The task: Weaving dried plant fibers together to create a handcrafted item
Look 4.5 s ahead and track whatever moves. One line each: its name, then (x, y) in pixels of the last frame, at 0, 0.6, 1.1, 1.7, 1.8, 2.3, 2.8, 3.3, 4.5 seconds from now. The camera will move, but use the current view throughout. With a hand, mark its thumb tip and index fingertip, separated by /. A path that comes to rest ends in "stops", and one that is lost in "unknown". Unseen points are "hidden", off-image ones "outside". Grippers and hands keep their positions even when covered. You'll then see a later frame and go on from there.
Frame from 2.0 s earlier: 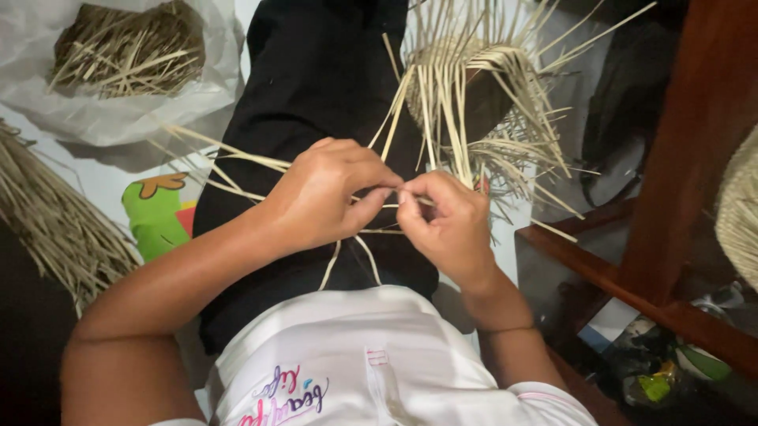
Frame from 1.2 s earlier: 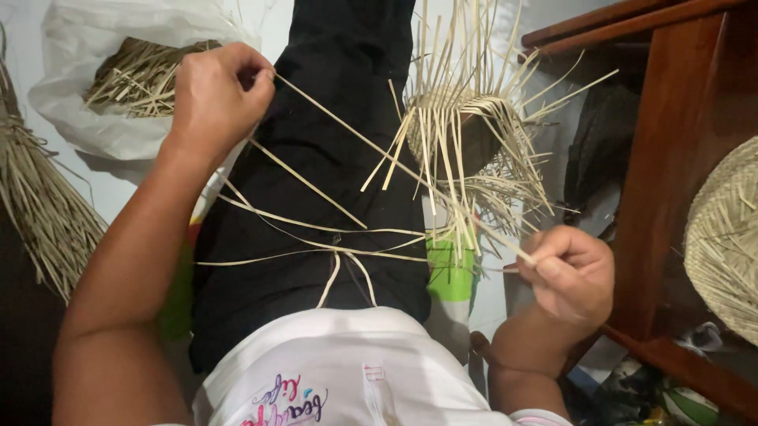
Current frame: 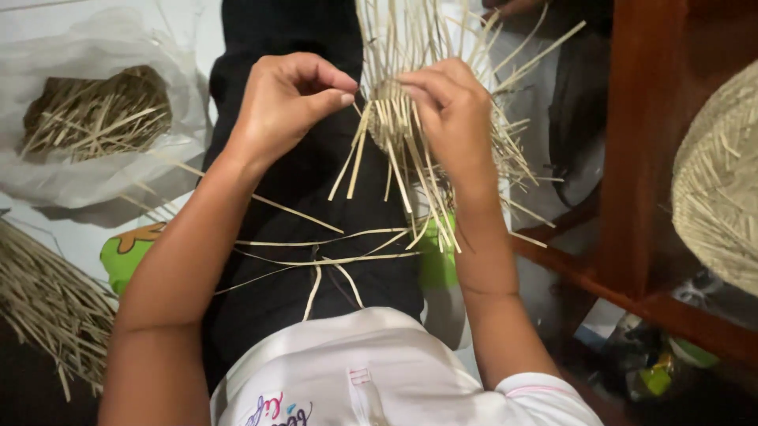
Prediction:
partly woven straw basket: (426, 128) (423, 117) (417, 118) (424, 118) (425, 118) (427, 117) (424, 115) (426, 117) (432, 112)
thin dried fiber strip: (377, 92) (366, 95) (380, 96) (375, 102) (375, 99) (371, 99) (361, 91) hidden hidden
left hand: (354, 97)/(352, 88) (329, 83)/(329, 80) (352, 99)/(370, 98) (362, 99)/(363, 98) (360, 68)/(363, 64) (360, 90)/(349, 81) (299, 70)/(288, 86) (358, 104)/(366, 93) (372, 98)/(373, 103)
right hand: (407, 90)/(401, 79) (402, 108)/(400, 108) (401, 96)/(402, 93) (391, 103)/(391, 102) (393, 102)/(395, 100) (379, 102)/(383, 111) (385, 103)/(386, 107) (384, 111)/(380, 106) (414, 138)/(426, 88)

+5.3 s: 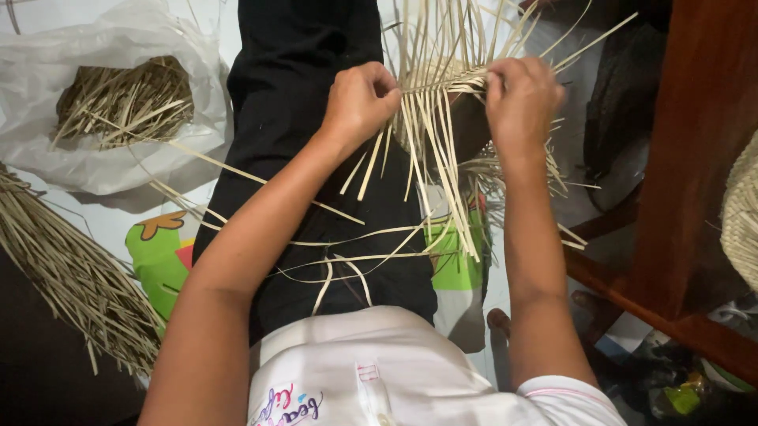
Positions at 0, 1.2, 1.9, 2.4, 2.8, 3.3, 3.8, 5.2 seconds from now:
partly woven straw basket: (456, 109) (461, 104) (465, 103) (465, 105) (466, 101) (468, 104) (473, 105) (474, 105)
left hand: (391, 94)/(393, 96) (388, 91)/(405, 86) (398, 100)/(393, 95) (403, 87)/(405, 84) (405, 87)/(407, 84) (412, 86)/(405, 95) (412, 87)/(411, 88) (419, 86)/(421, 90)
right hand: (491, 77)/(491, 72) (404, 78)/(401, 78) (405, 64)/(407, 58) (413, 102)/(411, 94) (416, 83)/(423, 82) (421, 78)/(434, 76) (439, 32)/(449, 32) (433, 85)/(447, 80)

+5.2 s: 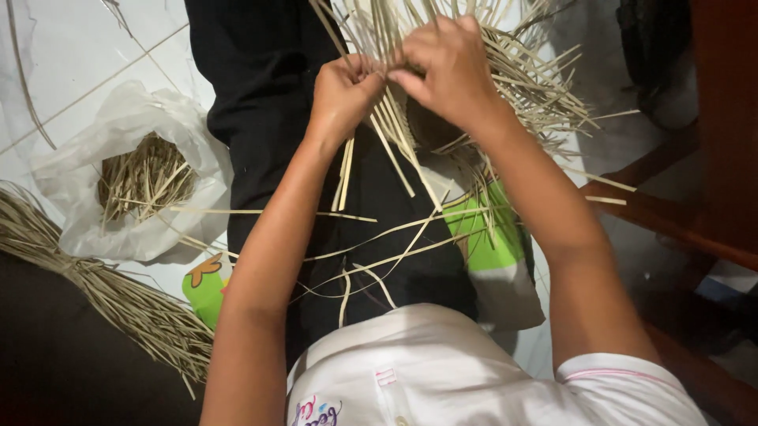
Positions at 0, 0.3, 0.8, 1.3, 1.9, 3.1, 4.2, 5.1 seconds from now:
left hand: (378, 79)/(381, 83) (383, 76)/(394, 75) (391, 72)/(395, 71) (395, 65)/(388, 73) (400, 57)/(391, 71) (403, 60)/(392, 48) (403, 49)/(399, 43) (405, 69)/(394, 40)
right hand: (388, 75)/(401, 65) (393, 53)/(396, 54) (424, 59)/(400, 65) (413, 54)/(404, 60) (421, 41)/(417, 42) (484, 141)/(478, 149) (420, 81)/(421, 106) (496, 164)/(492, 172)

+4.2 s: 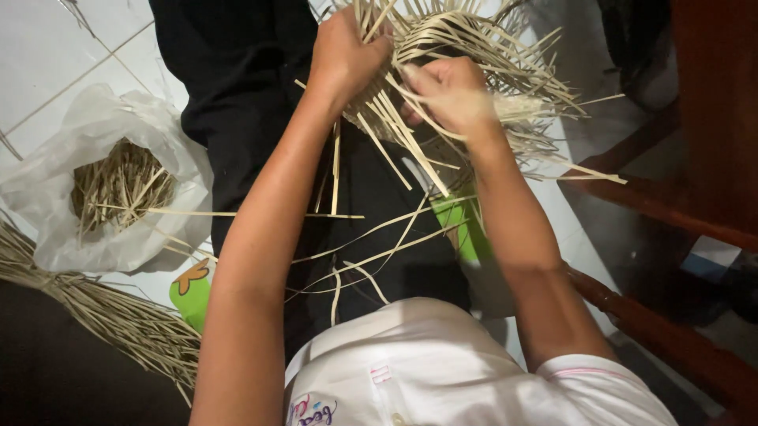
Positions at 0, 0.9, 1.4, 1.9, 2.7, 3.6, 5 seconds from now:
partly woven straw basket: (424, 69) (423, 77) (423, 82) (427, 80) (420, 84) stops
thin dried fiber strip: (365, 277) (365, 277) (365, 277) (365, 277) (365, 277) (348, 289) (426, 60)
left hand: (382, 38)/(378, 31) (386, 58)/(372, 28) (386, 59)/(376, 41) (391, 61)/(376, 30) (201, 79)/(191, 102) (83, 236)/(83, 237) (251, 150)/(262, 149)
right hand: (401, 70)/(403, 96) (483, 152)/(479, 161) (518, 196)/(514, 197) (482, 119)/(490, 141) (287, 298)/(267, 290) (320, 313)/(329, 309) (582, 30)/outside

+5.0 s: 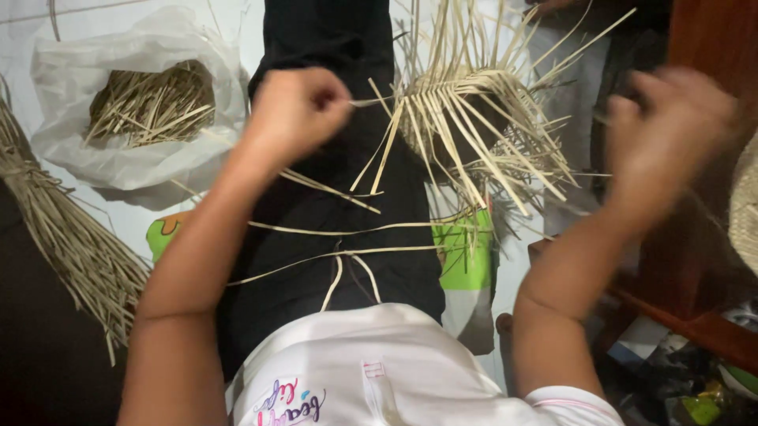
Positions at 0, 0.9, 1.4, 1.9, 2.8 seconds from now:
thin dried fiber strip: (474, 101) (411, 131) (480, 115) (471, 109) (435, 99)
left hand: (338, 104)/(346, 108) (345, 62)/(344, 52) (108, 92)/(102, 87) (244, 17)/(252, 22) (406, 94)/(407, 91)
right hand: (617, 106)/(638, 75) (438, 125)/(441, 134) (486, 118)/(482, 126) (471, 109)/(469, 110) (460, 90)/(457, 88)

